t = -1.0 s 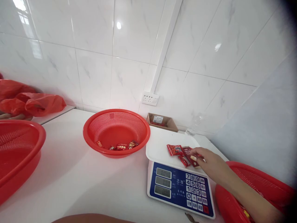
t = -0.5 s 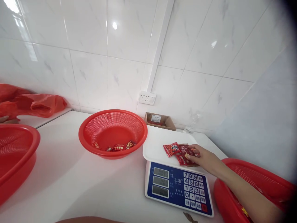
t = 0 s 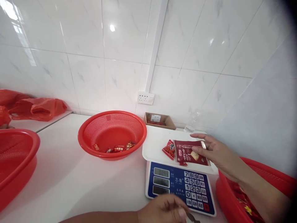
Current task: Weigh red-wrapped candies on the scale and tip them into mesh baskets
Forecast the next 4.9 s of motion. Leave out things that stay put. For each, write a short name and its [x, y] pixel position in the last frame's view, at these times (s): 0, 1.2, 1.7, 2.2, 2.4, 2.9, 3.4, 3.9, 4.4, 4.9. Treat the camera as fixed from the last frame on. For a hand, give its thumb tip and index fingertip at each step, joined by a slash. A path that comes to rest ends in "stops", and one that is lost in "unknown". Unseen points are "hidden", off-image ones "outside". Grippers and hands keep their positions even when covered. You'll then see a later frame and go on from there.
large dark red snack packet: [191, 152] [173, 179] [172, 177] [175, 181] [179, 190] [180, 184] [192, 146] [190, 146] [193, 146] [193, 144]
left hand: [186, 215]/[189, 214] [173, 184]/[171, 189] [166, 174]/[167, 182] [164, 176]/[166, 185] [166, 178]/[167, 188] [166, 181]/[167, 194] [171, 188]/[173, 202] [172, 190]/[173, 204] [172, 191]/[173, 204] [177, 198]/[175, 210]
right hand: [191, 144]/[190, 135] [174, 167]/[173, 176] [178, 175]/[174, 179] unknown

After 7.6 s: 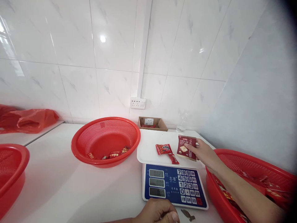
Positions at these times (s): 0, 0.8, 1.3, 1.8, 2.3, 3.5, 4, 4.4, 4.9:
large dark red snack packet: [187, 147] [173, 153] stops
bright red square candy packet: [164, 149] [164, 149] [164, 149] [164, 149] [157, 150] [157, 148] [157, 147] stops
left hand: [177, 213]/outside [179, 217]/outside [180, 221]/outside stops
right hand: [183, 144]/[186, 141] [182, 148]/[178, 142] [183, 151]/[183, 152] [168, 159]/[165, 147] [168, 158]/[165, 148] [165, 165]/[157, 151] [165, 162]/[159, 148] [166, 158]/[161, 147] [166, 159]/[165, 152]

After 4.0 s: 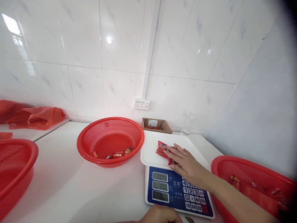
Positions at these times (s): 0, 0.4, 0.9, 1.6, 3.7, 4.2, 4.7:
right hand: [169, 165]/[163, 151] [170, 161]/[165, 149] [170, 163]/[169, 155] [174, 158]/[171, 156] [239, 201]/[246, 206] unknown

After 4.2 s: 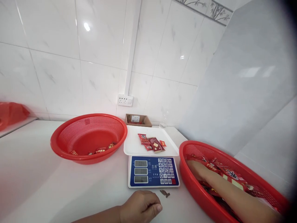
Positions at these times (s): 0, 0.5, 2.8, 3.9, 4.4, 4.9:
slim orange-red candy: hidden [180, 136] [159, 138] stops
left hand: [162, 206]/[160, 214] [164, 210]/[163, 216] [163, 218]/[164, 220] [163, 217]/[163, 221] [161, 214]/[162, 219] [161, 215]/[162, 218]

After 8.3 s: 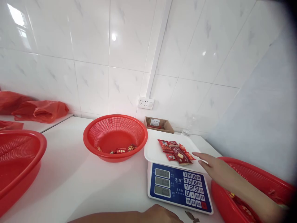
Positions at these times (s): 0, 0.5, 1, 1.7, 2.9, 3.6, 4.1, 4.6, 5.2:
bright red square candy packet: [165, 146] [165, 146] [165, 146] [170, 150] [165, 151] [173, 161] hidden hidden hidden
small round red mesh basket: [116, 138] [116, 138] [116, 138] [116, 138] [116, 138] [116, 138] [116, 138] [116, 138] [85, 125]
right hand: [198, 159]/[190, 153] [162, 216]/[155, 214] [157, 190]/[149, 189] [199, 165]/[196, 157] [193, 160]/[190, 149] [188, 167]/[183, 158] [194, 162]/[189, 156] unknown

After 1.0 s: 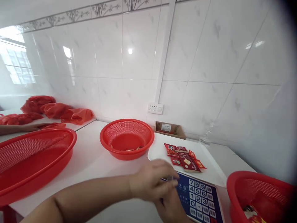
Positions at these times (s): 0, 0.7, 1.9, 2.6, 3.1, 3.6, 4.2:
bright red square candy packet: [171, 149] [176, 155] [169, 154] [171, 163] hidden hidden hidden
small round red mesh basket: [127, 138] [127, 138] [127, 138] [127, 138] [127, 138] [127, 138] [101, 125]
left hand: [177, 187]/[179, 181] [189, 162]/[181, 149] [176, 154]/[170, 151] [174, 163]/[174, 159] [123, 128]/[121, 124] [122, 142]/[122, 138] [124, 131]/[123, 127]
right hand: [151, 185]/[146, 183] [198, 169]/[198, 162] [193, 164]/[195, 154] [186, 169]/[185, 162] [194, 166]/[191, 160] unknown

